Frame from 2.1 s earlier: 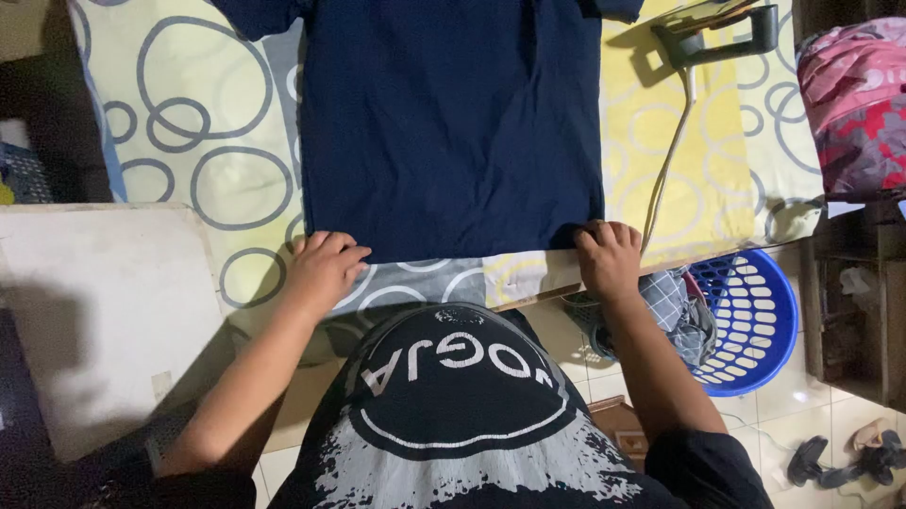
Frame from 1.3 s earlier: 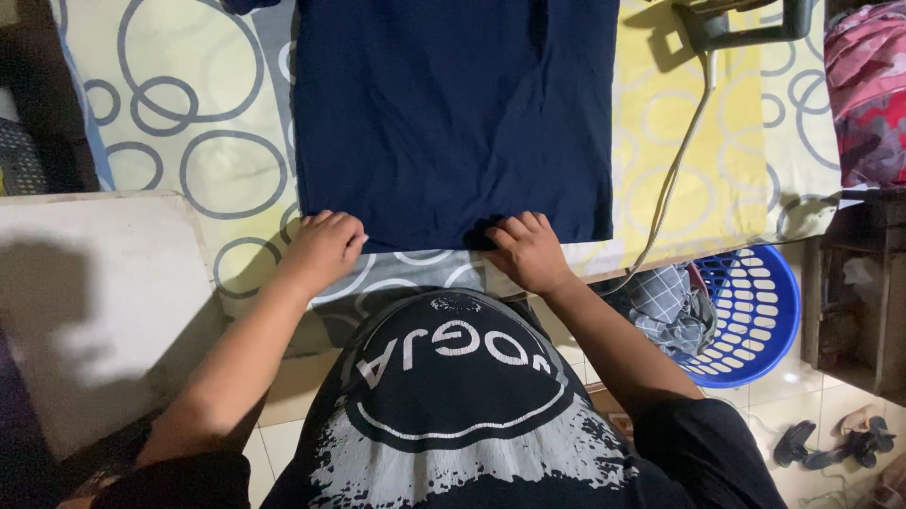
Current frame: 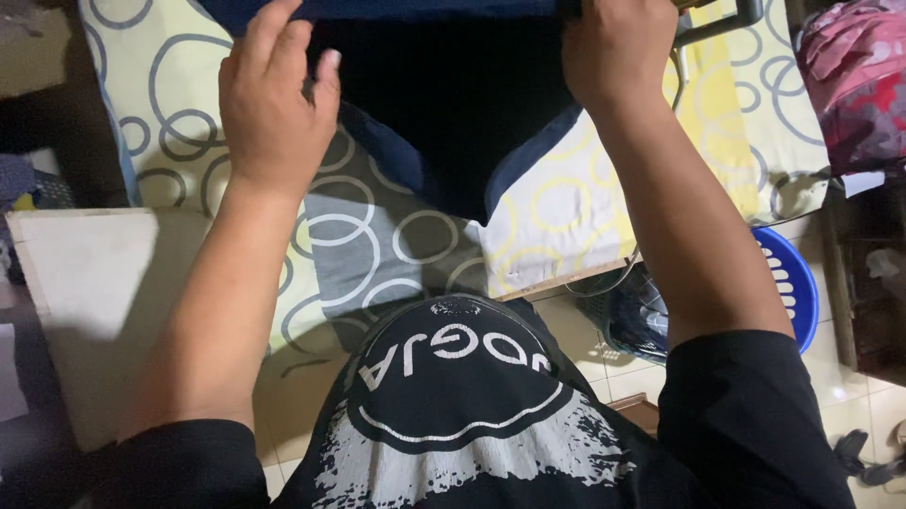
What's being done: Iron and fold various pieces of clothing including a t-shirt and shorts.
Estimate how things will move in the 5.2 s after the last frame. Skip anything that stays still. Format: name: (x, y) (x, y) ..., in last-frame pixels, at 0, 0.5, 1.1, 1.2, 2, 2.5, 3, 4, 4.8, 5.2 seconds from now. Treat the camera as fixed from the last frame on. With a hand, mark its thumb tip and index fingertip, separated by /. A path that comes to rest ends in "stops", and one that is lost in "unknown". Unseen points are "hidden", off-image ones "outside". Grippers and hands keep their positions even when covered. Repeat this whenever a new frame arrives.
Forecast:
navy blue t-shirt: (453, 71) (459, 67) (451, 83) (451, 81) (439, 118) stops
corded clothes iron: (716, 17) (716, 17) (716, 17) (716, 17) (716, 17) outside (514, 63) (417, 106) (365, 130) (370, 163)
left hand: (321, 67)/(311, 31) (288, 101)/(306, 74) (332, 248)/(335, 224) (315, 249)/(318, 224) (303, 283)/(302, 269) (291, 77)/(285, 44) (271, 75)/(242, 29) (265, 100)/(219, 49) (258, 111)/(215, 63) (261, 115)/(220, 67)

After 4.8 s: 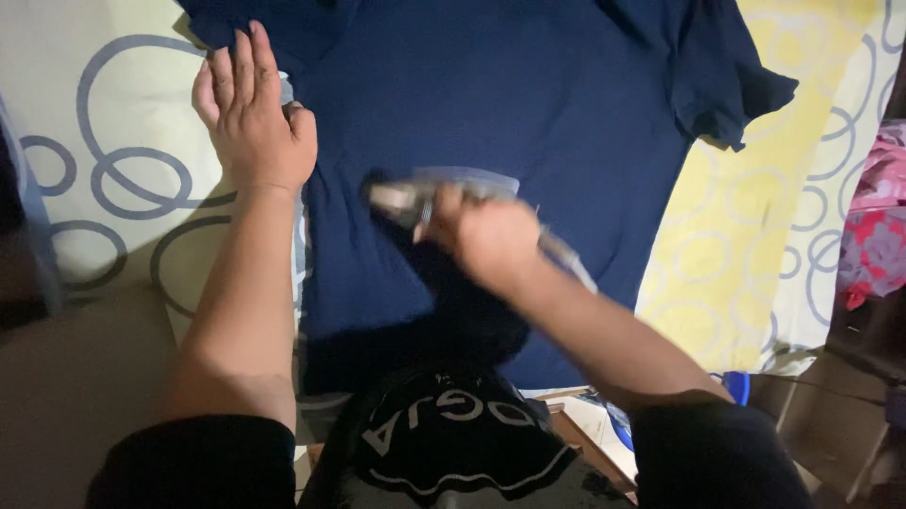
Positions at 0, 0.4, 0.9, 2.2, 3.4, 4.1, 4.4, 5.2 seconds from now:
corded clothes iron: (446, 201) (441, 239) (452, 57) (498, 46) (525, 111) (524, 129) (501, 259) (620, 94)
left hand: (291, 108)/(251, 31) (294, 112)/(257, 39) (291, 116)/(254, 40) (281, 115)/(255, 42) (286, 110)/(261, 44) (285, 116)/(260, 48) (282, 118)/(259, 54) (285, 128)/(262, 51)
right hand: (418, 232)/(449, 197) (433, 261)/(442, 242) (438, 71)/(480, 33) (499, 22)/(525, 19) (525, 129)/(571, 103) (516, 144)/(562, 123) (486, 288)/(516, 257) (616, 96)/(658, 87)

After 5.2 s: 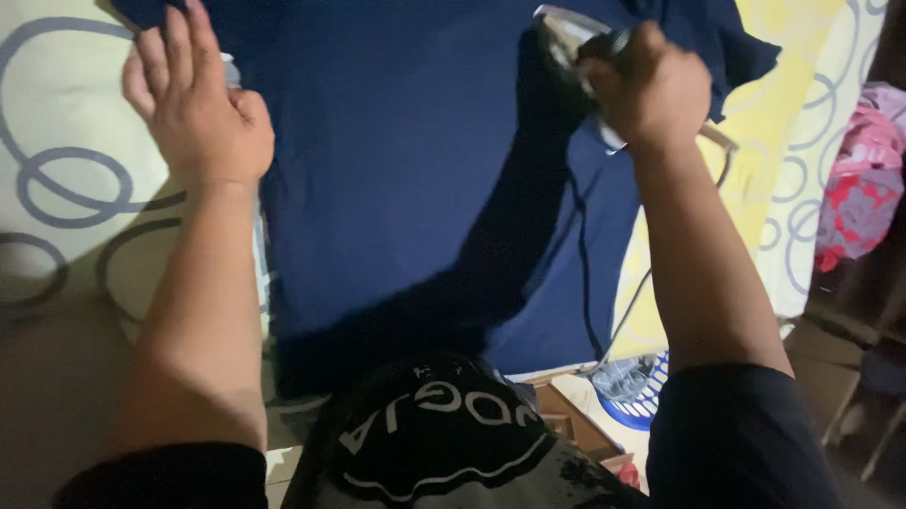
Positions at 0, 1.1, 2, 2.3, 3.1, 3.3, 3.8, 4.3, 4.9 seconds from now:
corded clothes iron: (595, 64) (569, 87) (431, 94) (396, 221) (416, 77) (408, 214) (504, 124) (521, 234) (622, 160)
left hand: (223, 102)/(185, 9) (202, 115)/(179, 37) (198, 116)/(187, 65) (195, 120)/(180, 64) (192, 114)/(186, 69) (194, 117)/(183, 64) (192, 107)/(189, 63) (188, 112)/(184, 67) (188, 101)/(181, 43)
right hand: (591, 66)/(635, 56) (565, 95)/(604, 80) (418, 105)/(465, 79) (383, 248)/(415, 220) (413, 97)/(449, 66) (400, 243)/(426, 210) (508, 156)/(549, 134) (510, 264)/(546, 233) (634, 161)/(661, 173)

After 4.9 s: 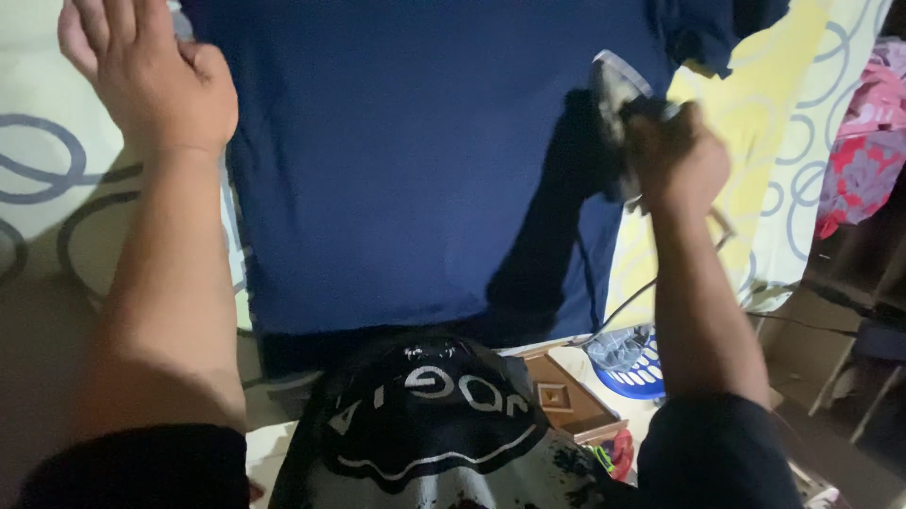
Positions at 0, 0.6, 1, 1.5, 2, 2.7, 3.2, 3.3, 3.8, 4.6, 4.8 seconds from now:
navy blue t-shirt: (432, 99) (432, 99) (432, 99) (467, 105) (479, 100) (519, 78) (509, 222) (500, 239) (635, 6) (411, 226) (398, 253)
corded clothes iron: (631, 120) (806, 152) (816, 168) stops
left hand: (172, 73)/(159, 10) (238, 118)/(203, 49) (373, 321)/(377, 299) (424, 347)/(427, 324) (477, 266)/(480, 274) (557, 463)/(546, 405) (578, 475)/(570, 424) (591, 470)/(588, 421) (568, 341)/(571, 242) (391, 217)/(376, 132) (395, 227)/(385, 149)
right hand: (643, 122)/(673, 133) (783, 189)/(833, 183) (562, 295)/(573, 286) (523, 330)/(519, 319) (577, 330)/(581, 335) (659, 200)/(677, 162) (729, 284)/(708, 228) (736, 280)/(708, 224) (730, 264)/(678, 228) outside outside

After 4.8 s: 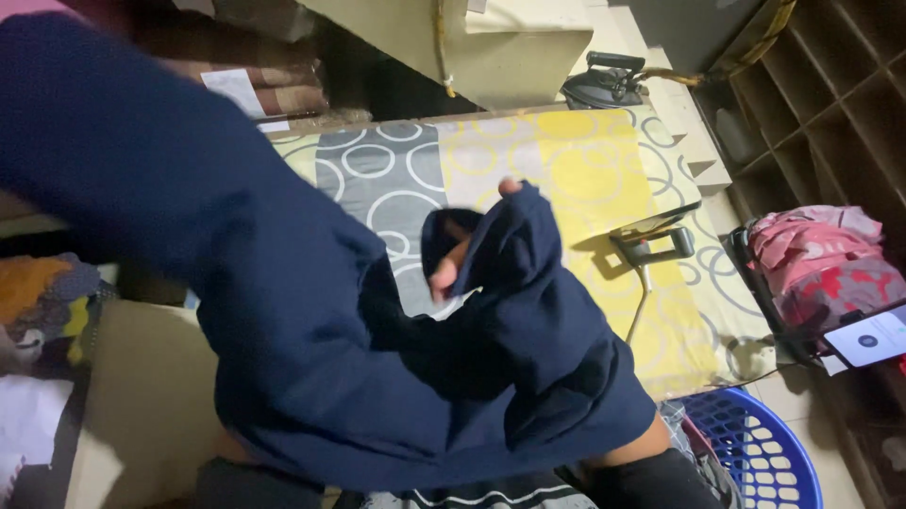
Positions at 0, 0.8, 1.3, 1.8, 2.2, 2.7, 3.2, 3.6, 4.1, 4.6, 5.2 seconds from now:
navy blue t-shirt: (368, 339) (437, 336) (462, 367) (453, 365) (433, 316) (427, 319) (427, 317) (427, 315) (427, 308) (431, 308) (435, 315)
left hand: (363, 321)/(359, 290) (396, 379)/(401, 358) (239, 357)/(223, 343) unknown
right hand: (499, 211)/(444, 277) (676, 321)/(664, 297) (691, 353)/(687, 345) (791, 262)/(798, 249) (539, 371)/(535, 335) (525, 393)/(517, 367) (517, 394)/(500, 367) (493, 383)/(497, 354) (531, 372)/(517, 356) (561, 401)/(549, 385) (637, 384)/(634, 373)

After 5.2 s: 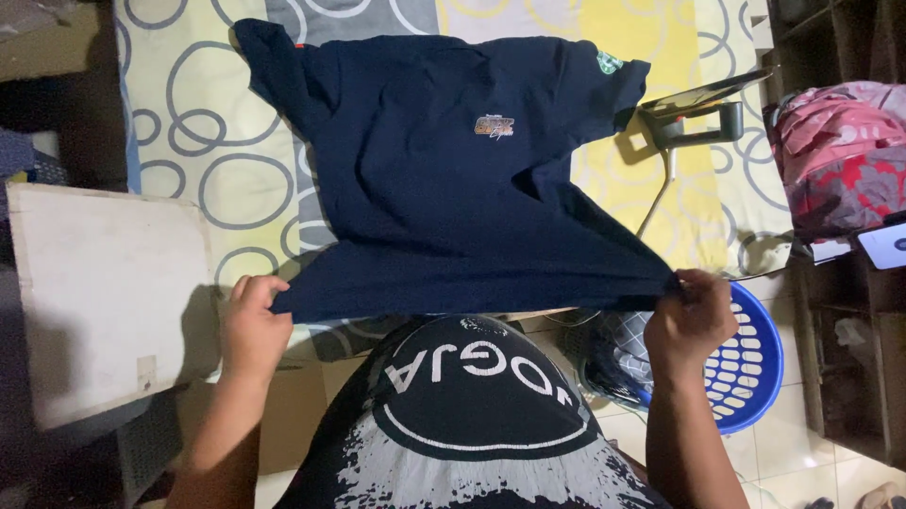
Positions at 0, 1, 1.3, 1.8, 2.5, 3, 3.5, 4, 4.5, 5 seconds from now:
navy blue t-shirt: (450, 177) (439, 194) (437, 197) (437, 192) (433, 191) (433, 193) (435, 198) (431, 198) (439, 186) (401, 192)
left hand: (288, 317)/(292, 293) (291, 179)/(293, 177) (300, 148)/(299, 152) (291, 178)/(292, 177) (292, 171)/(291, 172) (303, 173)/(302, 177) (288, 172)/(286, 173) (292, 177)/(283, 177) (197, 97)/(207, 95) (170, 151)/(177, 158)
right hand: (681, 290)/(684, 278) (577, 168)/(578, 176) (572, 161)/(582, 173) (581, 163)/(584, 165) (579, 165)/(580, 166) (555, 161)/(561, 163) (587, 183)/(587, 188) (580, 171)/(575, 175) (646, 104)/(632, 100) (564, 226)/(565, 235)

